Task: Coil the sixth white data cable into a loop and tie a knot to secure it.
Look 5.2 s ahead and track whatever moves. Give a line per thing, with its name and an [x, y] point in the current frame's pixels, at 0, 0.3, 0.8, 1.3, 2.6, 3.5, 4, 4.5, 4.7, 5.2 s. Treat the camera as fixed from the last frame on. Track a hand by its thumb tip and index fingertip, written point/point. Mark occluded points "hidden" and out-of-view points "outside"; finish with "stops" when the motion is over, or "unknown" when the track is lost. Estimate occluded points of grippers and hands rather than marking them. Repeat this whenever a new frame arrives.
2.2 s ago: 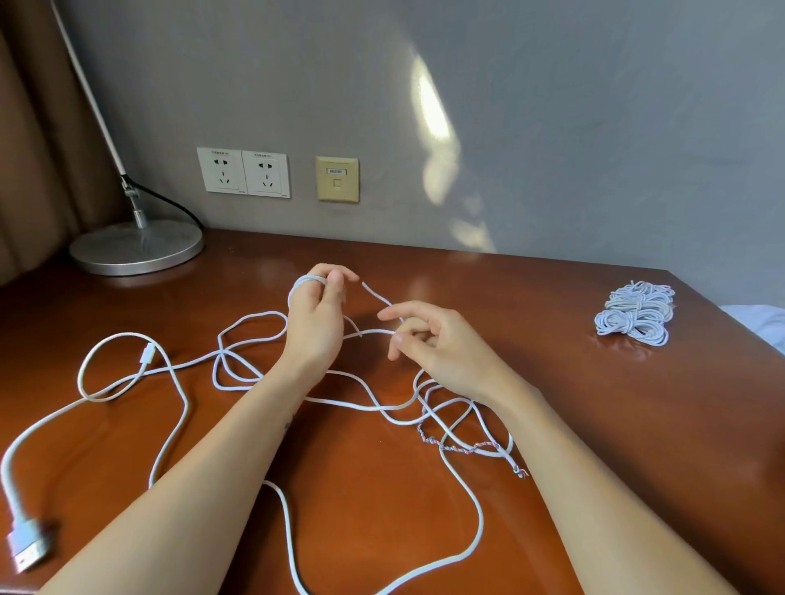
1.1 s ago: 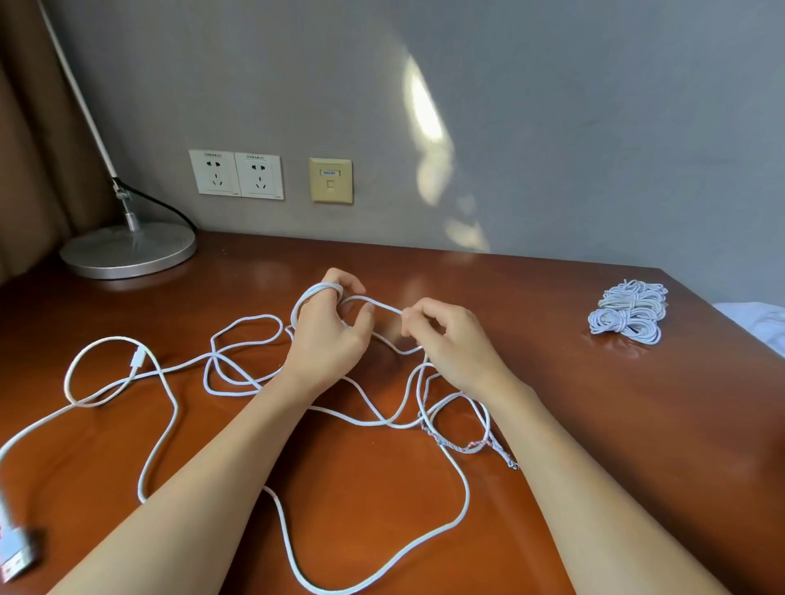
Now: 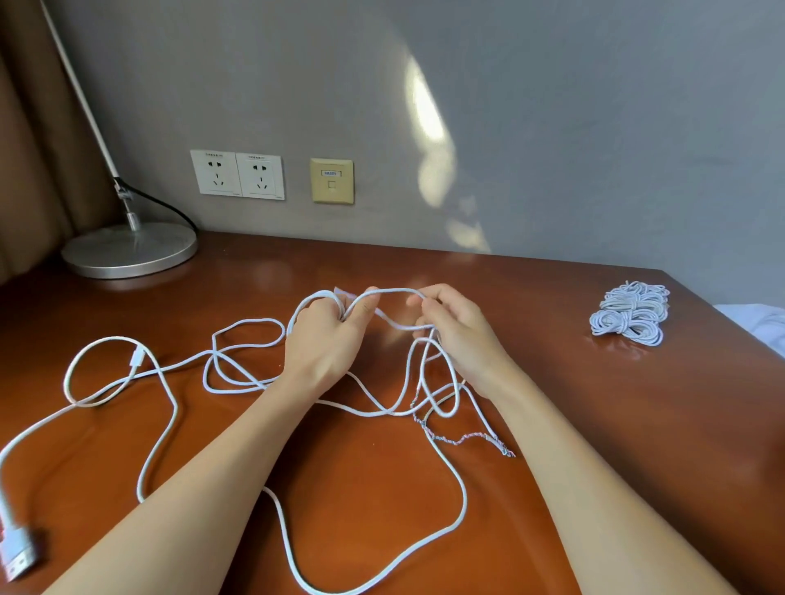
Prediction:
white data cable: [321, 296] [328, 301] [355, 317] [306, 292] [336, 301] [314, 292] [326, 296] [322, 293] [320, 293] [337, 306]
left hand: [373, 282]/[345, 333] [368, 287]/[342, 335] [361, 289]/[355, 344] [318, 282]/[306, 309] [369, 294]/[370, 311] [360, 284]/[353, 295] [375, 294]/[363, 319] [372, 293]/[350, 323] [364, 282]/[350, 332] [343, 286]/[332, 327]
right hand: [428, 302]/[409, 306] [431, 297]/[412, 288] [422, 299]/[419, 303] [397, 339]/[397, 343] [396, 321]/[410, 343] [402, 312]/[392, 320] [437, 290]/[426, 275] [427, 296]/[421, 294] [423, 300]/[424, 305] [427, 305]/[424, 304]

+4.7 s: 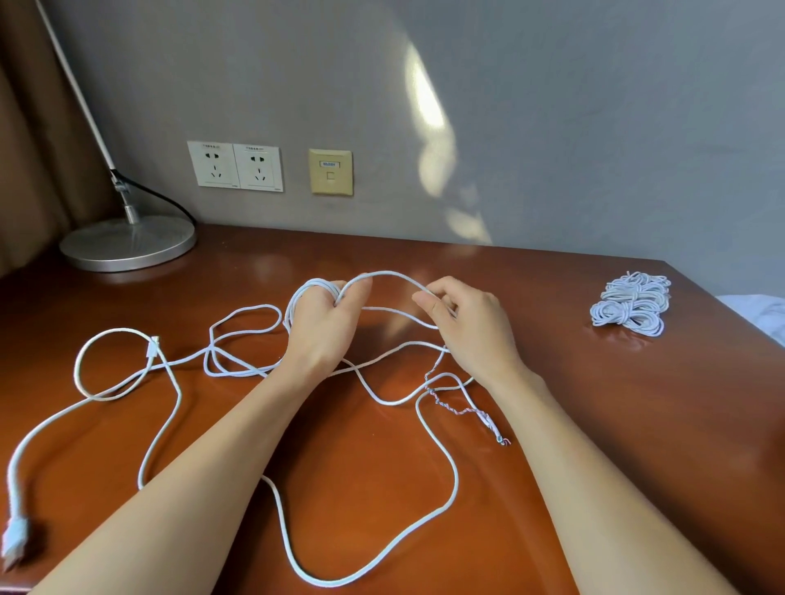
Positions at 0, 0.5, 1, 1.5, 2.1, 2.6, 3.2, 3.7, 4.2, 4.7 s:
white data cable: [319, 285] [336, 297] [336, 298] [300, 290] [320, 311] [318, 286] [330, 294] stops
left hand: [362, 274]/[349, 324] [341, 277]/[331, 318] [341, 285]/[330, 319] [309, 282]/[300, 303] [313, 269]/[329, 274] [350, 273]/[363, 286] [363, 295]/[374, 309] [379, 309]/[371, 319] [383, 300]/[358, 332] [362, 276]/[364, 342]
right hand: [422, 291]/[423, 297] [426, 296]/[424, 295] [436, 277]/[423, 288] [410, 307]/[407, 313] [381, 348]/[375, 350] [397, 326]/[397, 328] [419, 288]/[407, 288] [429, 288]/[418, 265] [424, 282]/[426, 274] [413, 298]/[411, 301]

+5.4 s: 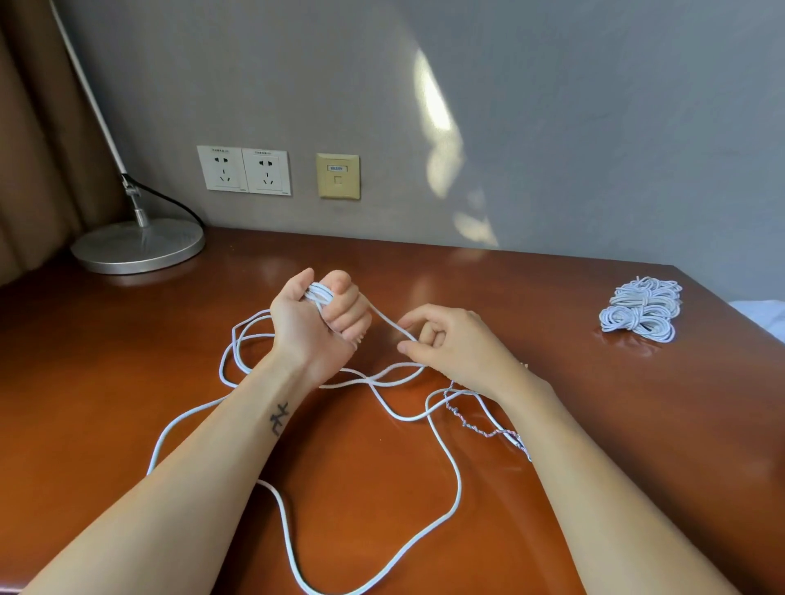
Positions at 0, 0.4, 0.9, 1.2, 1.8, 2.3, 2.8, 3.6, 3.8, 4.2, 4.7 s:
white data cable: [319, 294] [320, 287] [319, 282] [321, 281] [317, 281] [334, 290] [327, 292] [336, 297] [339, 298] [349, 303] [317, 307]
left hand: [322, 276]/[336, 296] [314, 269]/[349, 261] [351, 273]/[368, 280] [349, 269]/[373, 272] [341, 266]/[360, 261] [369, 283]/[384, 297] [366, 286]/[359, 311] [377, 289]/[346, 332] [361, 293]/[356, 337] [353, 277]/[342, 325] [301, 275]/[310, 296]
right hand: [400, 343]/[397, 325] [384, 355]/[399, 378] [412, 315]/[394, 336] [418, 306]/[402, 296] [433, 298]/[423, 272] [466, 270]/[457, 257] [418, 293]/[407, 321] [432, 282]/[418, 279] [425, 288]/[418, 284] [427, 297]/[425, 295] [393, 339]/[384, 337]

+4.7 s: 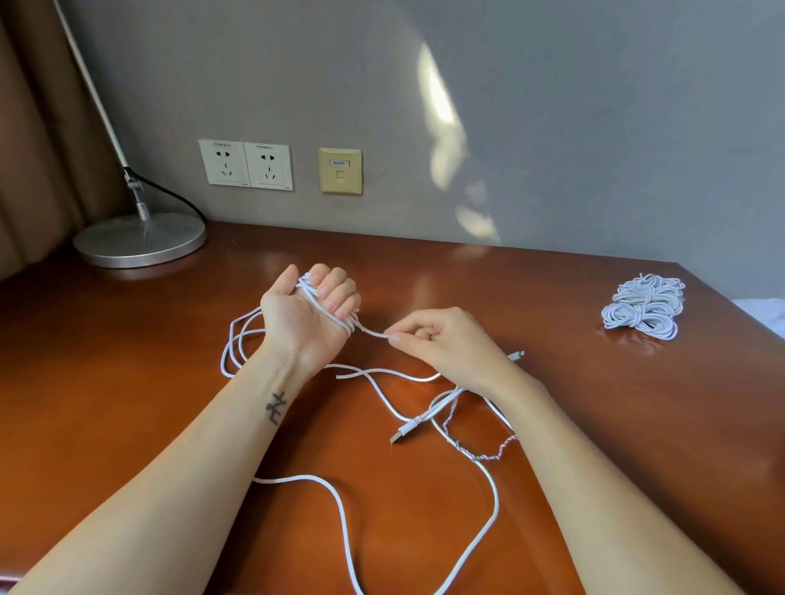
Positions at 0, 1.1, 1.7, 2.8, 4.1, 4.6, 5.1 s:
white data cable: [319, 302] [321, 279] [333, 287] [318, 279] [370, 314] [384, 325] [392, 327]
left hand: [303, 270]/[312, 290] [349, 273]/[363, 264] [383, 296]/[375, 314] [362, 278]/[340, 322] [377, 272]/[365, 338] [376, 266]/[377, 349] [377, 265]/[386, 354]
right hand: [394, 334]/[386, 332] [401, 329]/[395, 314] [420, 298]/[413, 278] [400, 333]/[390, 326] [434, 294]/[401, 279] [405, 295]/[380, 294] [410, 300]/[392, 311]

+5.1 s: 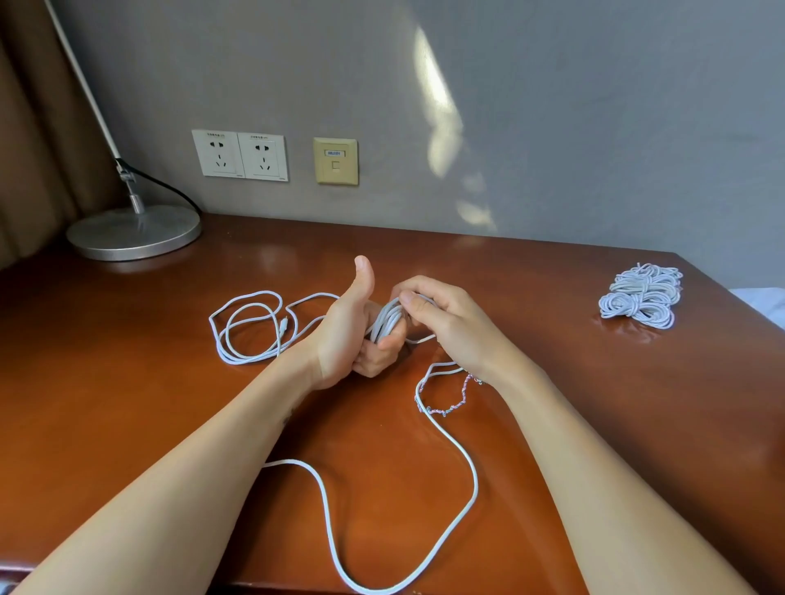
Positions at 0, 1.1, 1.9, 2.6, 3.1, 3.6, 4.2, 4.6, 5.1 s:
white data cable: [388, 318] [397, 315] [421, 288] [406, 286] [397, 297] [406, 306] [373, 276] [364, 277] [368, 284]
left hand: [372, 254]/[381, 344] [380, 294]/[393, 312] [407, 293]/[415, 287] [380, 283]/[393, 290] [372, 280]/[375, 288] [382, 287]/[389, 300] [347, 270]/[359, 283] [338, 269]/[347, 284] [348, 274]/[352, 290]
right hand: [405, 291]/[387, 302] [403, 292]/[396, 288] [451, 266]/[442, 264] [438, 268]/[427, 276] [444, 262]/[431, 267] [459, 264]/[449, 261] [406, 302]/[407, 304] [400, 311]/[392, 310] [399, 297]/[397, 299]

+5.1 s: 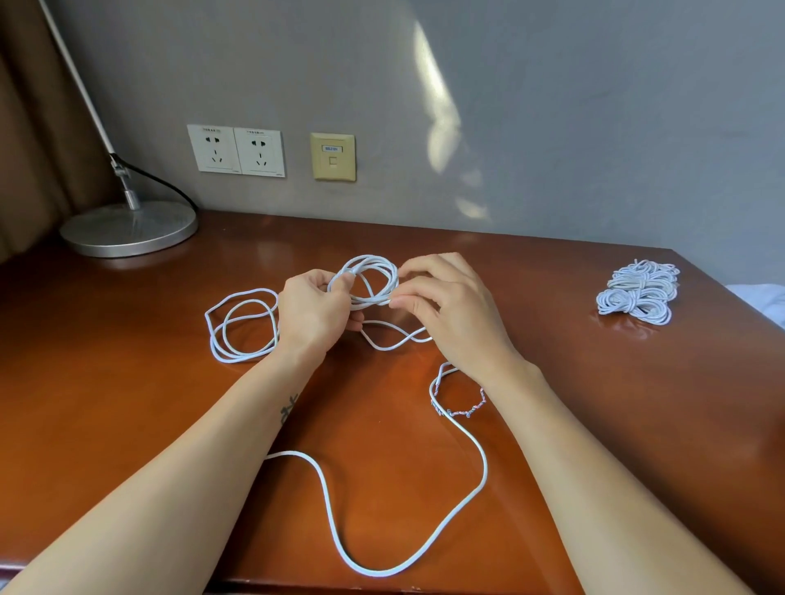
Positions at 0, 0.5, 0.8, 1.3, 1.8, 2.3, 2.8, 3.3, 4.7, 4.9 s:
white data cable: [367, 281] [407, 299] [422, 305] [425, 319] [425, 324] [422, 292] [396, 265] [390, 266] [387, 293] [391, 296]
left hand: [346, 270]/[350, 286] [392, 282]/[394, 294] [408, 292]/[416, 300] [396, 306]/[414, 315] [394, 310]/[410, 323] [393, 306]/[409, 312] [377, 296]/[389, 285] [358, 283]/[380, 288] [378, 282]/[377, 286] [382, 286]/[386, 287]
right hand: [398, 294]/[396, 295] [431, 269]/[415, 274] [448, 257]/[435, 266] [446, 258]/[441, 286] [443, 260]/[435, 272] [436, 282]/[423, 293] [399, 292]/[394, 311] [398, 304]/[386, 305] [402, 295]/[406, 291] [401, 294]/[404, 293]

